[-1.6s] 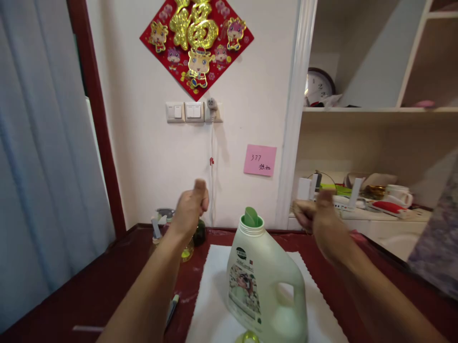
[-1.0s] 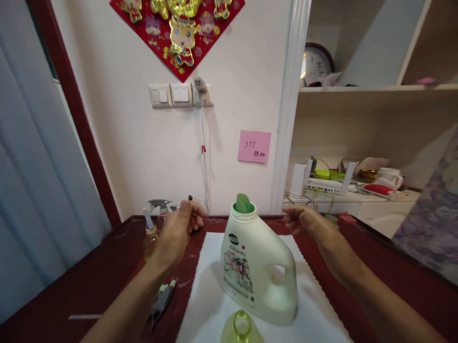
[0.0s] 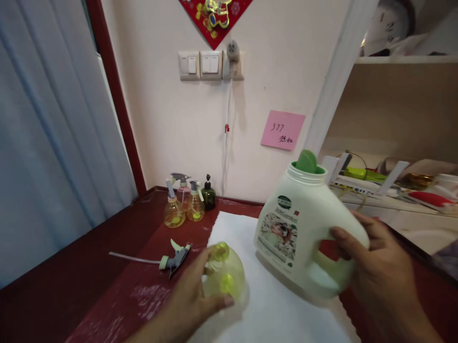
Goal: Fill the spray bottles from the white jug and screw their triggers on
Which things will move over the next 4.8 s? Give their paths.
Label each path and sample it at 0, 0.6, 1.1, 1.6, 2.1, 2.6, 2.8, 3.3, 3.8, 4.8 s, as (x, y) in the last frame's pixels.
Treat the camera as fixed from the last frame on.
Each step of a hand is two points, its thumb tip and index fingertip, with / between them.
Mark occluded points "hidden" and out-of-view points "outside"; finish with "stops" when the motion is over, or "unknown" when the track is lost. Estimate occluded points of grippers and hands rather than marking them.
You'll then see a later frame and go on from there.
white detergent jug: (304, 232) (379, 270) (362, 261) (321, 250) (321, 245) (319, 244) (317, 242) (317, 242) (315, 241) (313, 240)
round yellow-green spray bottle: (224, 273) (229, 233) (246, 251) stops
left hand: (234, 297)/(225, 249) (238, 244)/(227, 222) (250, 265)/(240, 236) (250, 266)/(244, 238) stops
right hand: (327, 224)/(338, 213) (400, 257)/(416, 242) (372, 272)/(382, 250) (333, 267)/(340, 248) (319, 258)/(325, 236) (314, 255)/(324, 236) (319, 259)/(323, 237) (326, 264)/(321, 237) (328, 260)/(319, 237) (327, 260)/(318, 235)

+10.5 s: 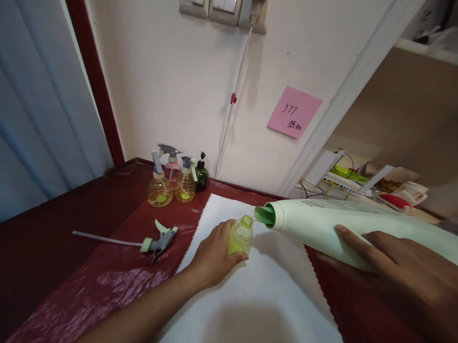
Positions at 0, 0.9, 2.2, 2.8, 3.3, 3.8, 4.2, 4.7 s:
white detergent jug: (346, 235) (347, 235) (316, 226) (291, 206) (288, 207) (296, 216) stops
round yellow-green spray bottle: (240, 238) (240, 238) (238, 238) (235, 236) (237, 236) (239, 234) (237, 230) (257, 280)
left hand: (243, 254)/(238, 225) (243, 254)/(237, 224) (241, 251)/(235, 222) (240, 244)/(231, 218) (243, 243)/(235, 218) (248, 241)/(236, 218) (251, 241)/(236, 215) (271, 307)/(263, 253)
right hand: (361, 253)/(339, 224) (359, 252)/(342, 223) (330, 242)/(338, 221) (322, 201)/(327, 199) (316, 210)/(328, 201) (272, 249)/(273, 237) (282, 251)/(276, 241) (250, 295)/(251, 243)

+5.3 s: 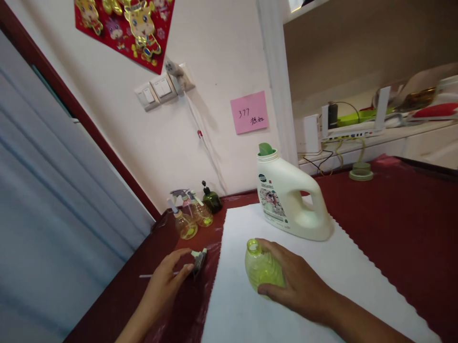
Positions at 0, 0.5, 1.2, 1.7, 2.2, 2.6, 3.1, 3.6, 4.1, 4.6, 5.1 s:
gray and green spray trigger with tube: (197, 261) (195, 263) (165, 176) (205, 191) (242, 226) (244, 228) (248, 229) (251, 237) (248, 239) (243, 235) (244, 231)
left hand: (193, 261)/(194, 251) (187, 275)/(195, 264) (178, 194)/(174, 184) (212, 206)/(207, 196) (245, 238)/(244, 225) (247, 240)/(246, 227) (258, 246)/(249, 223) (246, 242)/(243, 228) (253, 245)/(250, 227) (249, 245)/(242, 229) (248, 240)/(252, 234)

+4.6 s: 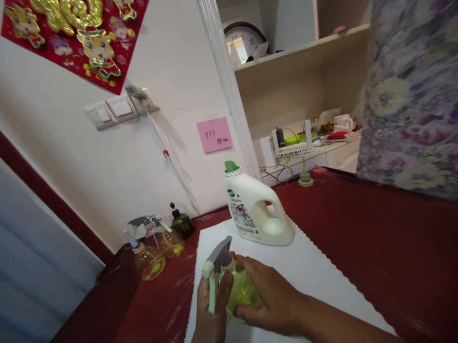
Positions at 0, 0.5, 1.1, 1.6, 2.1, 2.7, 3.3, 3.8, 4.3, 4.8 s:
round yellow-green spray bottle: (241, 293) (241, 294) (243, 295) (241, 297) (241, 292) (242, 290) (243, 296) (250, 301) (248, 300) (242, 298)
gray and green spray trigger with tube: (218, 259) (218, 254) (219, 258) (221, 252) (220, 250) (220, 249) (223, 252) (225, 257) (225, 255) (237, 249)
left hand: (224, 269)/(217, 253) (223, 263)/(227, 255) (232, 268)/(230, 255) (225, 265)/(230, 250) (230, 264)/(225, 253) (230, 268)/(222, 255) (230, 267)/(230, 258) (233, 274)/(231, 265) (218, 269)/(230, 260) (199, 258)/(212, 255)
right hand: (240, 321)/(225, 257) (240, 317)/(229, 257) (242, 317)/(230, 259) (239, 314)/(224, 262) (236, 320)/(225, 256) (235, 318)/(226, 258) (241, 316)/(225, 258) (245, 311)/(232, 265) (244, 309)/(233, 266) (245, 323)/(234, 265)

